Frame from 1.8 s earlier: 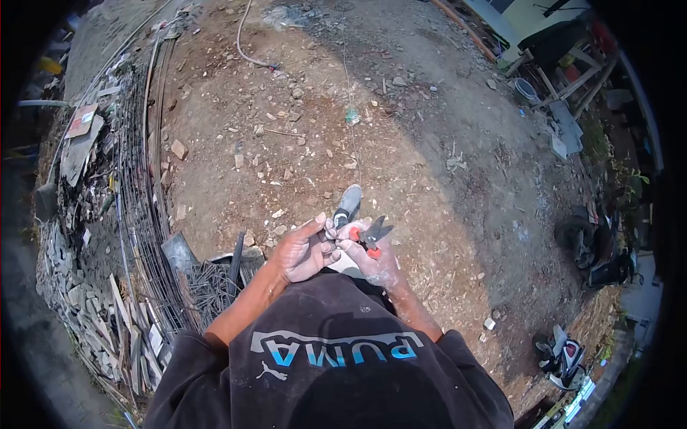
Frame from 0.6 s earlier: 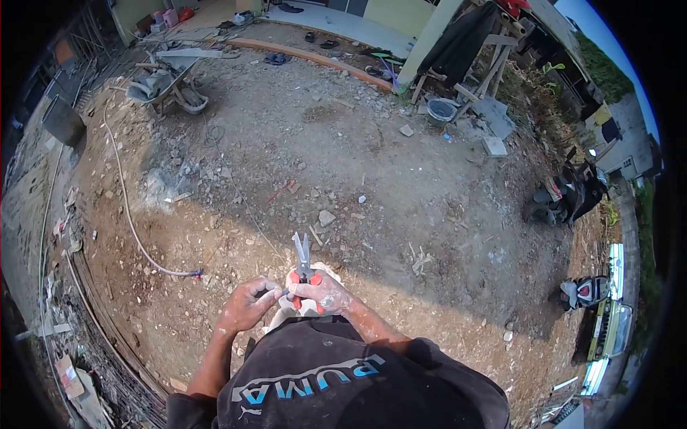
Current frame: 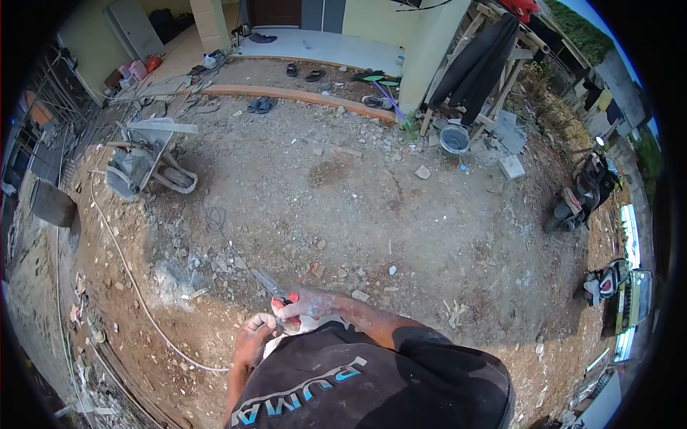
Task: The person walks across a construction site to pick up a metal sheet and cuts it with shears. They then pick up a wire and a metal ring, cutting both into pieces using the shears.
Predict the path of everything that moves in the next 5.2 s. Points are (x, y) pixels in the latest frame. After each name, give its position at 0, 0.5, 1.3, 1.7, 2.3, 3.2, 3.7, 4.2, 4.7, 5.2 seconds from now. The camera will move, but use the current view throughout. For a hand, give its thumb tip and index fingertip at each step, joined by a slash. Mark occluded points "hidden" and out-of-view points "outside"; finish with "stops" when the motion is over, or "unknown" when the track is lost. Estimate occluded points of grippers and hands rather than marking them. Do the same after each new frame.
red-handled shears: (282, 297) (243, 151) (225, 58) (209, 47) (174, 49) (139, 63) (142, 68) (122, 71) (106, 74) (89, 85)
small metal ring: (276, 324) (234, 173) (216, 69) (202, 53) (168, 55) (136, 67) (117, 75) (103, 81) hidden hidden
left hand: (273, 322)/(275, 325) (230, 180)/(233, 183) (214, 69)/(216, 73) (200, 52)/(200, 54) (166, 56)/(165, 55) (135, 68)/(135, 67) (117, 77)/(117, 79) (103, 81)/(103, 82) (95, 79)/(95, 80) (88, 86)/(87, 86)
right hand: (279, 316)/(287, 316) (236, 161)/(237, 165) (221, 63)/(221, 63) (207, 51)/(206, 52) (172, 53)/(171, 54) (138, 64)/(138, 66) (140, 71)/(141, 71) (149, 82)/(149, 81) (105, 76)/(106, 75) (88, 85)/(89, 87)

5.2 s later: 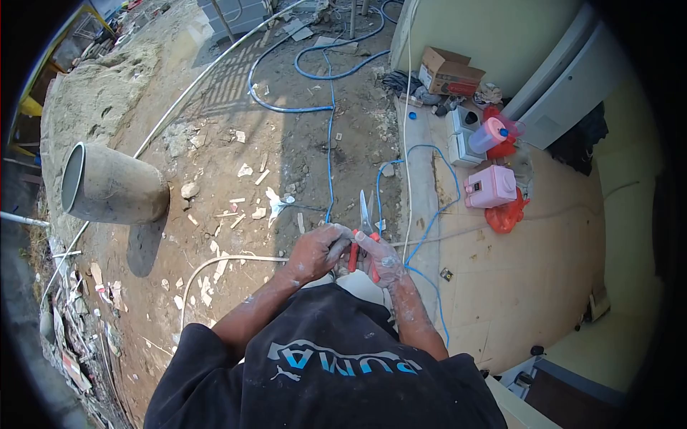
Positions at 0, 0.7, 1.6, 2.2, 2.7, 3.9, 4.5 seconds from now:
red-handled shears: (366, 232) (360, 47) outside outside outside outside outside
left hand: (347, 243)/(349, 237) (352, 55)/(351, 52) outside outside outside outside outside
right hand: (359, 234)/(348, 240) (356, 51)/(352, 53) outside outside outside outside outside

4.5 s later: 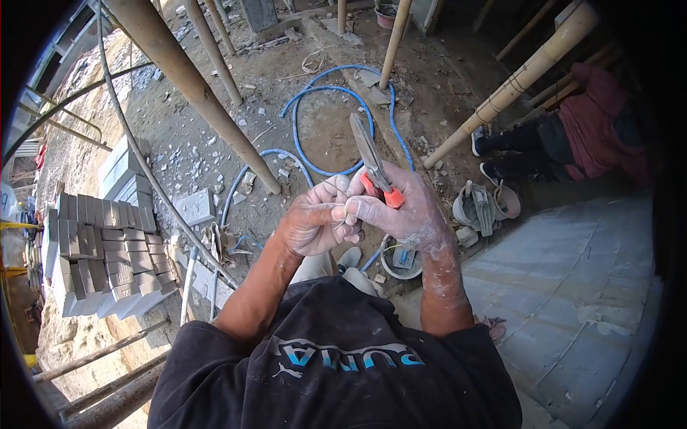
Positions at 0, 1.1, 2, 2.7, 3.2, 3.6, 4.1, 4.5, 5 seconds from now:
red-handled shears: (378, 180) (425, 103) (412, 98) (399, 109) (399, 118) (403, 118) (393, 111) (391, 111) (398, 116)
small metal ring: (350, 213) (385, 113) (375, 109) (368, 121) (370, 133) (366, 125) (359, 100) (371, 101) (374, 107)
left hand: (338, 208)/(347, 197) (378, 110)/(385, 108) (357, 112)/(360, 113) (351, 121)/(361, 116) (349, 128)/(363, 122) (349, 124)/(354, 125) (341, 94)/(354, 102) (350, 95)/(361, 95) (359, 97)/(368, 98)
right hand: (353, 203)/(362, 198) (400, 114)/(393, 113) (396, 98)/(388, 107) (383, 115)/(379, 118) (388, 127)/(382, 129) (389, 122)/(379, 129) (377, 108)/(380, 97) (381, 104)/(383, 94) (384, 111)/(392, 99)

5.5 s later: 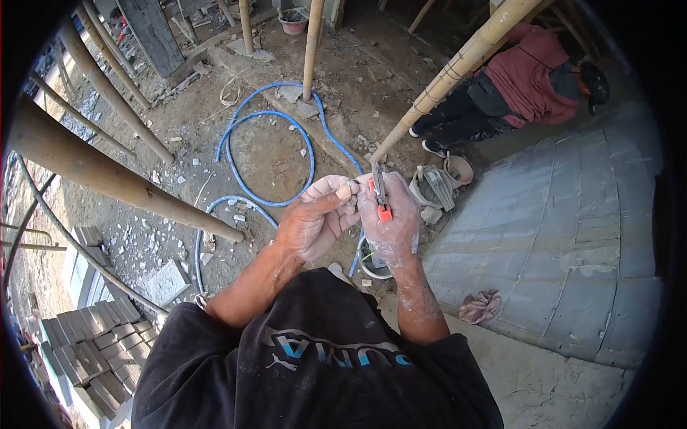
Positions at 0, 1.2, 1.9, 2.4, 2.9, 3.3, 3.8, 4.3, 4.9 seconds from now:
red-handled shears: (380, 196) (392, 185) (385, 181) (411, 173) (404, 175) (391, 176) (396, 176) (397, 186) (420, 187)
small metal ring: (355, 193) (363, 183) (361, 178) (372, 180) hidden hidden hidden hidden hidden
left hand: (341, 188)/(350, 186) (349, 185)/(356, 181) (352, 181)/(357, 180) (352, 179)/(346, 168) (363, 179)/(357, 170) (363, 177)/(361, 171) (374, 177)/(371, 177) (385, 179)/(380, 175) (388, 173)/(389, 173)
right hand: (364, 193)/(371, 181) (359, 200)/(368, 176) (364, 191)/(371, 175) (392, 185)/(376, 171) (380, 191)/(367, 175) (366, 189)/(362, 179) (378, 190)/(381, 182) (386, 190)/(391, 178) (403, 198)/(408, 184)

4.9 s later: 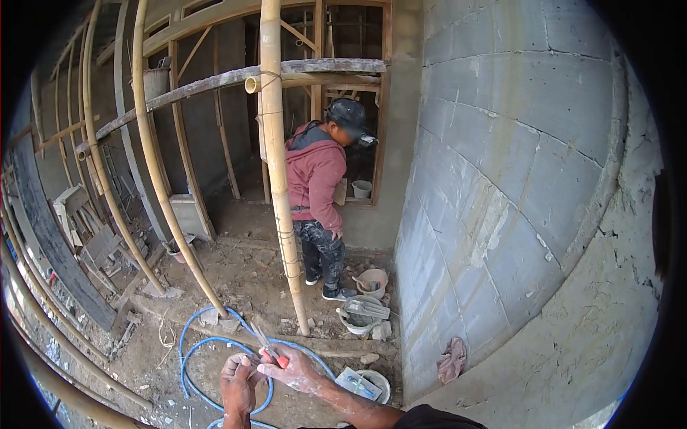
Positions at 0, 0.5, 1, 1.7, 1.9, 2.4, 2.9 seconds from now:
red-handled shears: (273, 353) (287, 351) (292, 346) (264, 361) (254, 361) (252, 354) (257, 361)
small metal ring: hidden hidden (247, 356) (239, 366) (236, 367) (237, 366) (244, 375)
left hand: (245, 359)/(247, 358) (247, 360)/(251, 359) (241, 358)/(249, 353) (226, 370)/(230, 361) (226, 370)/(228, 362) (229, 370)/(233, 363) (237, 376)/(240, 373)
right hand: (263, 367)/(267, 356) (273, 364)/(281, 362) (277, 360)/(282, 358) (248, 377)/(252, 361) (241, 374)/(241, 363) (244, 365)/(240, 365) (250, 373)/(248, 375)

